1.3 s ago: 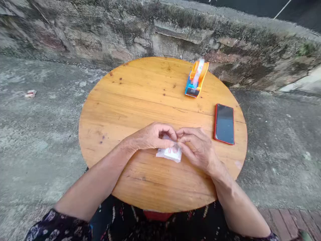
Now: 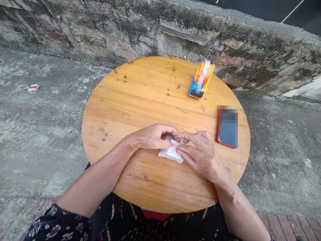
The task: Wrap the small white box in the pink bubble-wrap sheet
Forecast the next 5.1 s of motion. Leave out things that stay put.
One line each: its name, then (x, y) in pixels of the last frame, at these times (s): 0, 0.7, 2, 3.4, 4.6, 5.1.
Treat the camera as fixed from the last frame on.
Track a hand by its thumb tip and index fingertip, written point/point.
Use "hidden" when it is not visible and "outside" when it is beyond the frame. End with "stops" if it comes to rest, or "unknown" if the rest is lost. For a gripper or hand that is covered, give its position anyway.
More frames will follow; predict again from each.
small white box: (174, 151) (173, 150) (173, 149) (171, 149) (168, 166) (166, 175)
pink bubble-wrap sheet: (171, 151) (170, 150) (170, 149) (173, 150) (173, 159) (167, 165)
left hand: (172, 148)/(180, 143) (176, 146)/(176, 142) (171, 140)/(176, 135) (164, 152)/(164, 134) (164, 180)/(160, 170) (158, 189)/(155, 185)
right hand: (180, 149)/(179, 151) (182, 141)/(181, 144) (183, 140)/(182, 143) (187, 137)/(187, 142) (191, 126)/(193, 131) (186, 125)/(186, 128)

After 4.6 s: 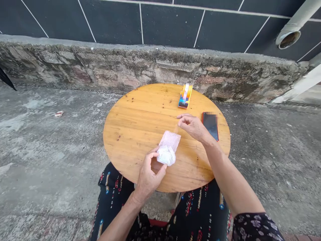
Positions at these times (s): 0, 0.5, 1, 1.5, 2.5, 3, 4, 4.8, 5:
small white box: (166, 156) (160, 163) (157, 164) (163, 158) (160, 158) (171, 156) stops
pink bubble-wrap sheet: (168, 148) (165, 152) (165, 152) (170, 145) (173, 146) (172, 150) (174, 150) (171, 139) (171, 138)
left hand: (163, 165)/(159, 156) (159, 170)/(156, 166) (159, 170)/(156, 155) (159, 166)/(164, 157) (160, 165)/(164, 157) (157, 157)/(155, 149) (169, 139)/(171, 139) (160, 127)/(157, 128) (159, 135)/(157, 130)
right hand: (178, 124)/(181, 127) (175, 123)/(177, 127) (172, 125)/(173, 126) (178, 118)/(179, 120) (179, 145)/(187, 151) (192, 148)/(189, 148) (187, 137)/(188, 142) (193, 130)/(192, 133) (185, 141)/(186, 132)

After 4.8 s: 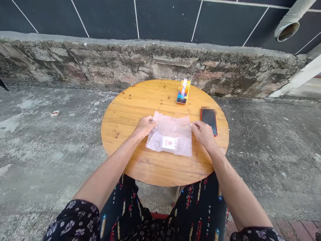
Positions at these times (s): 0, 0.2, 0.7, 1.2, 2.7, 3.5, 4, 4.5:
pink bubble-wrap sheet: (171, 135) (170, 134) (170, 147) (166, 149) (167, 146) stops
left hand: (159, 123)/(156, 124) (158, 131)/(156, 127) (157, 136)/(150, 121) (145, 155)/(146, 136) (158, 153)/(160, 142) (157, 151)/(160, 141) stops
right hand: (192, 125)/(191, 129) (184, 136)/(185, 127) (185, 189)/(181, 188) (186, 163)/(182, 161) (174, 158)/(171, 144) (203, 234)/(206, 227) unknown

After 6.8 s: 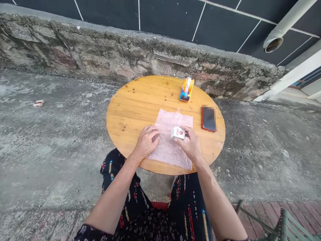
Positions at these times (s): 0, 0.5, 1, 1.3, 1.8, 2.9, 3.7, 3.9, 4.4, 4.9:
pink bubble-wrap sheet: (172, 139) (172, 139) (172, 139) (172, 139) (172, 139) (174, 136) (173, 131) stops
left hand: (158, 137)/(162, 134) (158, 137)/(162, 134) (158, 137)/(162, 134) (158, 137)/(162, 135) (158, 138)/(161, 136) (167, 157)/(170, 156) (170, 138)/(171, 139) (172, 136)/(170, 138) (170, 137)/(170, 138) (170, 138)/(170, 140)
right hand: (176, 138)/(180, 128) (172, 139)/(175, 128) (171, 140)/(174, 129) (171, 141)/(175, 127) (181, 167)/(177, 164) (191, 162)/(188, 165) (190, 139)/(189, 141) stops

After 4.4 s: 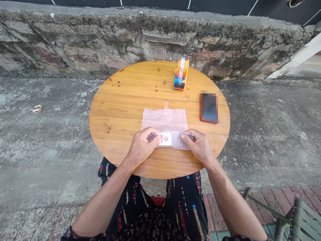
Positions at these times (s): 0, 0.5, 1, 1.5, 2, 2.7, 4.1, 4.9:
left hand: (159, 137)/(160, 138) (159, 139)/(159, 140) (159, 139)/(159, 142) (157, 139)/(158, 139) (136, 159)/(135, 155) (151, 145)/(149, 145) (154, 142)/(152, 141) (153, 144)/(148, 149)
right hand: (182, 136)/(183, 140) (182, 137)/(182, 139) (187, 145)/(186, 139) (166, 149)/(161, 144) (167, 148)/(161, 145) (166, 148)/(162, 145) stops

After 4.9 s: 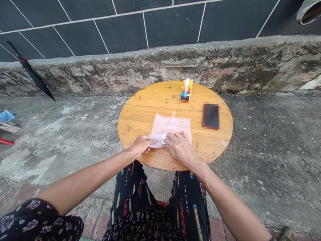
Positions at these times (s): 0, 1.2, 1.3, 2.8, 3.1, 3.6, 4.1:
left hand: (159, 140)/(154, 144) (163, 136)/(160, 137) (162, 137)/(159, 137) (164, 137)/(162, 138) (163, 138)/(166, 140) (166, 144)/(171, 142) (166, 146)/(172, 144)
right hand: (168, 144)/(166, 143) (169, 143)/(165, 142) (169, 143)/(166, 142) (169, 144)/(165, 142) (175, 142)/(168, 143) (176, 139)/(167, 139) (196, 148)/(197, 146)

